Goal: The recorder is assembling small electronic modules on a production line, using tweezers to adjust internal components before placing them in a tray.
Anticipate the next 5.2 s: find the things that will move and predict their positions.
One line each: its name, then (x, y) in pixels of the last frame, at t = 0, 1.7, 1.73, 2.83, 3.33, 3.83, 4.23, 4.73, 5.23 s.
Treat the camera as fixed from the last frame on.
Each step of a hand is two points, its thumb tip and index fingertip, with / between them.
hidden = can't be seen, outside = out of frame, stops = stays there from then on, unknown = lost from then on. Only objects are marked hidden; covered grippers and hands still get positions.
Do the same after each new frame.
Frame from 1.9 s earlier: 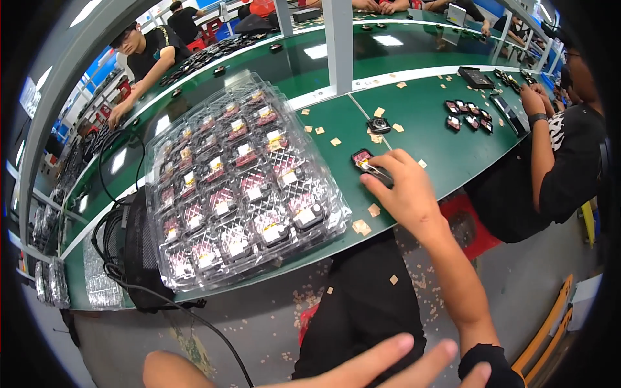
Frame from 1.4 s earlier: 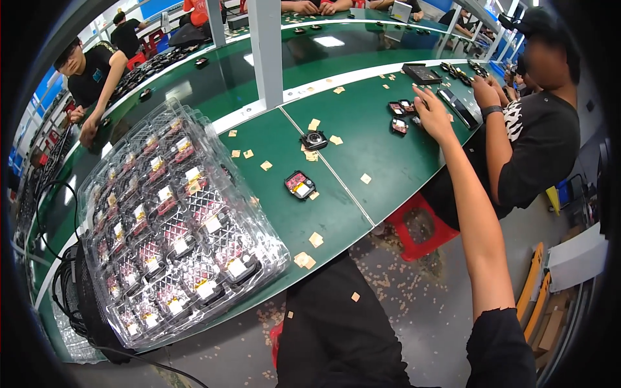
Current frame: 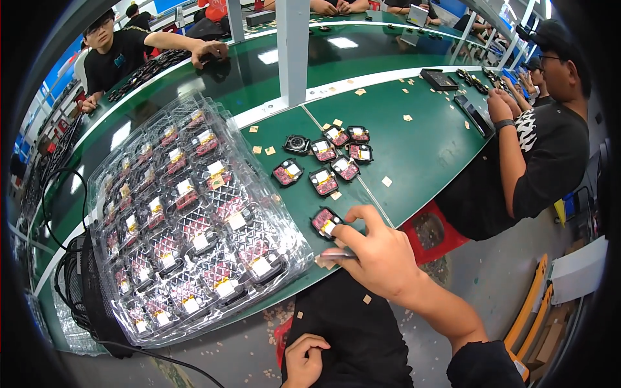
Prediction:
metal tweezers: (339, 256) (323, 323) (322, 323) (324, 321) (353, 307) (288, 282) (276, 272) hidden hidden
clear plastic tray: (189, 218) (189, 218) (189, 218) (189, 218) (189, 218) (173, 222) (174, 215) (174, 209) (181, 211)
black watch module with red board: (326, 223) (312, 331) (312, 330) (315, 330) (295, 360) (142, 318) (140, 313) (136, 300) (133, 300)
left hand: (317, 346)/(326, 346) (308, 343)/(304, 312) (309, 342)/(304, 312) (318, 341)/(309, 309) (302, 375)/(281, 333) (156, 322)/(138, 329) (155, 324)/(132, 309) (157, 325)/(134, 306) (141, 324)/(129, 302)
right hand: (335, 255)/(340, 236) (340, 327)/(332, 317) (339, 326)/(332, 318) (341, 323)/(335, 317) (354, 310)/(356, 302) (298, 289)/(296, 273) (293, 275)/(283, 262) (302, 277)/(283, 268) (295, 281)/(282, 271)

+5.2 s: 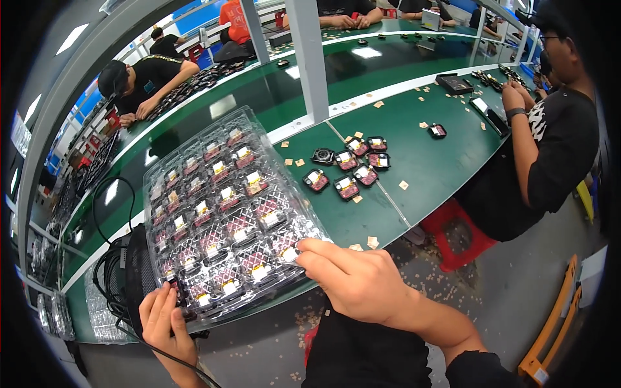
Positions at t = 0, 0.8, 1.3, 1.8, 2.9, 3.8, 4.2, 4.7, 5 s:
metal tweezers: hidden hidden hidden hidden (335, 321) (332, 321) (330, 321) (383, 191) (373, 188)
black watch module with red board: (346, 187) (346, 187) (346, 187) (347, 199) (311, 332) (318, 329) (318, 328) (223, 349) (152, 272)
left hand: (180, 309)/(170, 291) (181, 308)/(170, 297) (178, 302)/(173, 292) (137, 315)/(126, 301) (301, 350)/(301, 315) (312, 345)/(313, 310) (315, 342)/(311, 313) (243, 375)/(195, 344) (164, 280)/(148, 278)
right hand: (318, 270)/(307, 261) (319, 269)/(307, 258) (317, 269)/(307, 257) (346, 223)/(356, 207) (331, 343)/(331, 312) (344, 324)/(346, 317) (344, 325)/(345, 316) (373, 202)/(382, 177) (369, 198)/(376, 181)

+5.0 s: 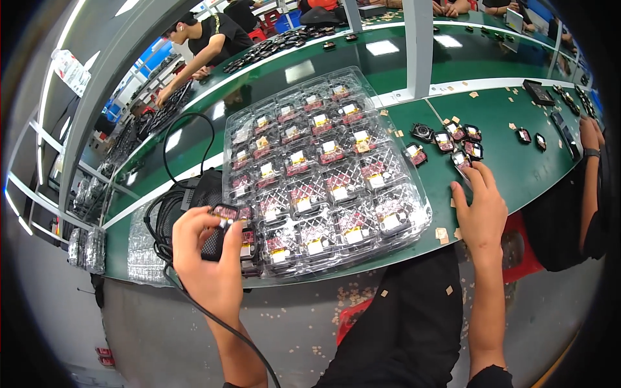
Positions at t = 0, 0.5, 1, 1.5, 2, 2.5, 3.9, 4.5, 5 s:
metal tweezers: (463, 175) (461, 173) (461, 175) (478, 213) (447, 324) (416, 332) (398, 305) (398, 303) (409, 299)
black watch module with red board: (223, 216) (244, 203) stops
black watch module with red board: (461, 161) (460, 162) (459, 165) (464, 196) (424, 306) (390, 317) (385, 310) (387, 309) (383, 319)
left hand: (234, 227)/(216, 222) (245, 223)/(237, 211) (244, 220)/(242, 210) (253, 213)/(245, 197) (329, 328)/(295, 273) (385, 346)/(382, 292) (377, 334)/(381, 287) (382, 329)/(384, 289) (376, 351)/(372, 298)
right hand: (458, 185)/(467, 169) (458, 186)/(466, 170) (457, 187)/(465, 171) (464, 212)/(473, 206) (416, 327)/(434, 309) (388, 337)/(409, 313) (407, 309)/(412, 300) (406, 306)/(410, 297) (417, 298)/(421, 286)

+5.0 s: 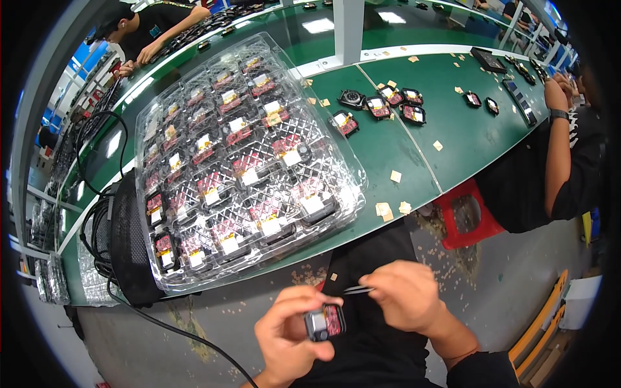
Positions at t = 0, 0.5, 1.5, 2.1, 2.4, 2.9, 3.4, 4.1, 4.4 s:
metal tweezers: (357, 289) (393, 131) (409, 172) (381, 328) (358, 295) (346, 292) stops
black watch module with red board: (325, 322) (166, 260) (192, 235) stops
black watch module with red board: (378, 108) (378, 108) (401, 148) (345, 306) (333, 297) (334, 303) (329, 296) (336, 299) (336, 300)
left hand: (327, 356)/(312, 295) (207, 268)/(170, 276) (263, 303)/(224, 276) (326, 333)/(338, 274) (327, 327)/(324, 274) (362, 324)/(331, 281) (326, 323)/(317, 272) (331, 323)/(327, 276) (331, 323)/(327, 276)
right hand: (367, 286)/(369, 273) (389, 140)/(395, 107) (395, 173)/(411, 164) (353, 328)/(370, 296) (353, 307)/(360, 283) (353, 298)/(353, 288) (355, 297)/(357, 286) (357, 295)/(364, 285) (355, 294)/(362, 285)

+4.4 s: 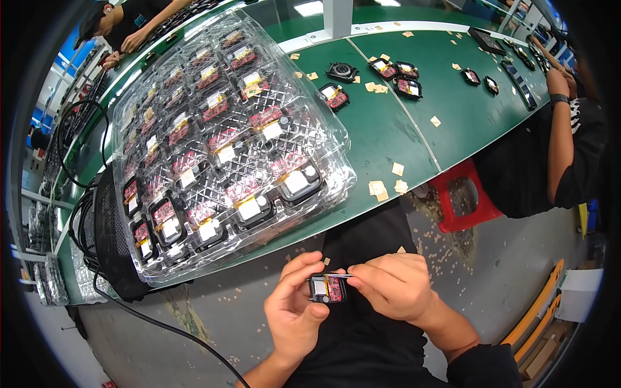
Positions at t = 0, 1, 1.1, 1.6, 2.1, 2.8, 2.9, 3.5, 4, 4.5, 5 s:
metal tweezers: (339, 275) (407, 109) (403, 107) (403, 104) (407, 108) (373, 318) (370, 318) (335, 273) (339, 272) stops
black watch module with red board: (327, 288) (214, 304) (172, 252) (204, 191) (209, 191) (202, 194) stops
black watch module with red board: (408, 87) (408, 86) (405, 87) (401, 103) (402, 110) (337, 295) (336, 294) (322, 283) (328, 284) stops
left hand: (322, 314)/(317, 262) (290, 342)/(201, 311) (241, 268)/(167, 266) (216, 229)/(199, 206) (224, 234)/(205, 204) (303, 313)/(328, 253) (301, 308)/(328, 256) (329, 308)/(306, 258) (334, 309)/(312, 259) (335, 309)/(315, 258) (339, 305)/(315, 258)
right hand: (348, 281)/(355, 271) (399, 108)/(416, 91) (396, 110)/(414, 94) (397, 114)/(413, 106) (399, 121)/(414, 112) (350, 317)/(346, 278) (352, 317)/(341, 281) (354, 283)/(351, 267) (360, 276)/(358, 269) stops

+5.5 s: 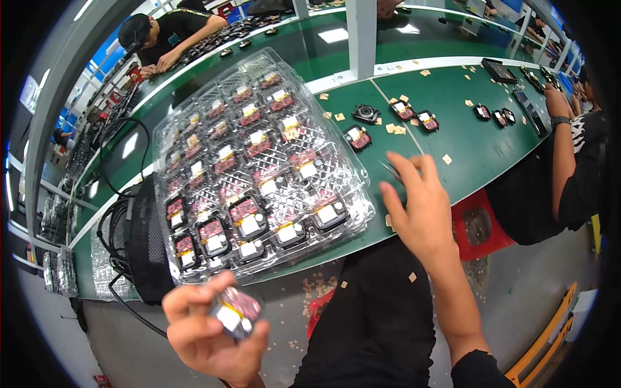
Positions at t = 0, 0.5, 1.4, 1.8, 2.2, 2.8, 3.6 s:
metal tweezers: (392, 172) (378, 164) (414, 329) (364, 301) (351, 289) stops
black watch module with red board: (236, 312) (202, 195) stops
black watch module with red board: (357, 138) (367, 152) (364, 297) (346, 293) stops
left hand: (269, 322)/(211, 314) (222, 218)/(198, 202) (359, 328)/(339, 263) (344, 316)/(332, 275) stops
right hand: (386, 184)/(393, 160) (371, 174)/(380, 160) (369, 320)/(384, 299) (360, 310)/(364, 289) (373, 296)/(366, 282) (366, 295)/(365, 284) (369, 294)/(369, 286)

